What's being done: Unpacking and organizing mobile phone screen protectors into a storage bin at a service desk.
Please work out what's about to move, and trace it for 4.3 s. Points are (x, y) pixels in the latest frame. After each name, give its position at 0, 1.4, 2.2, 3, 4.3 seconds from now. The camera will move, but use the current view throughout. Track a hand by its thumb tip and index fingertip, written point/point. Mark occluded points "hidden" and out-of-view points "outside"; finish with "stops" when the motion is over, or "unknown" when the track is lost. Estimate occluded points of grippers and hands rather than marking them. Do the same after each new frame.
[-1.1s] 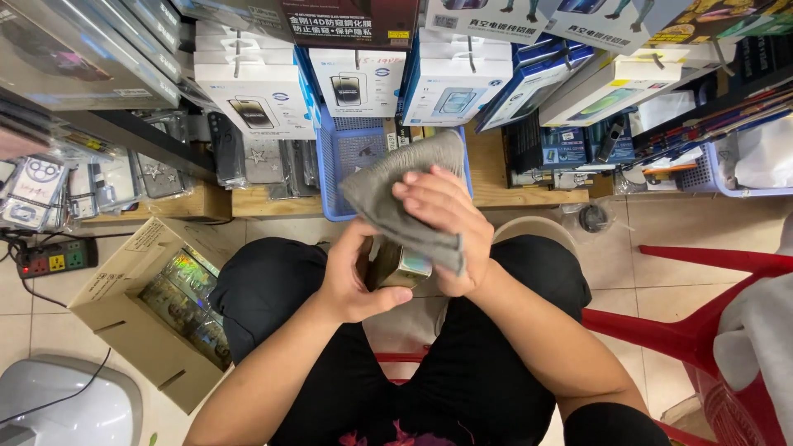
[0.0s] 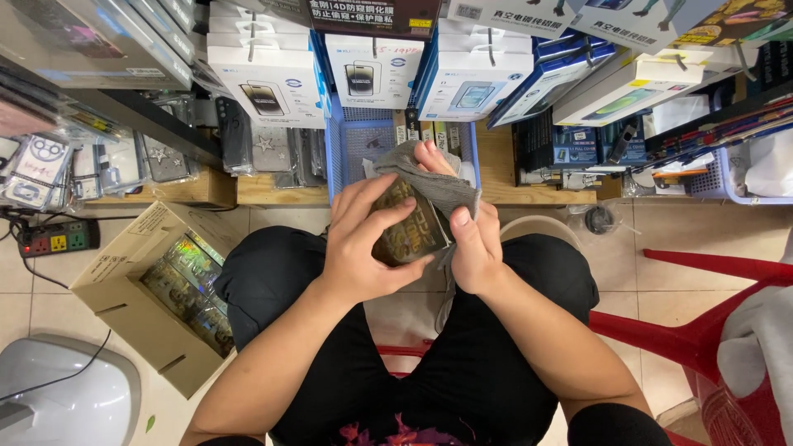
gray cleaning cloth: (430, 182) (419, 175) (447, 178) (372, 225) (416, 206)
holographic screen protector box: (409, 227) (413, 220) (422, 227) (368, 304) (333, 177)
left hand: (431, 250)/(414, 203) (426, 240)/(412, 200) (438, 254)/(423, 207) (352, 187)/(385, 153) (314, 175)/(336, 125)
right hand: (458, 200)/(415, 172) (429, 187)/(401, 162) (460, 180)/(459, 181) (360, 307)/(349, 229) (432, 240)/(417, 190)

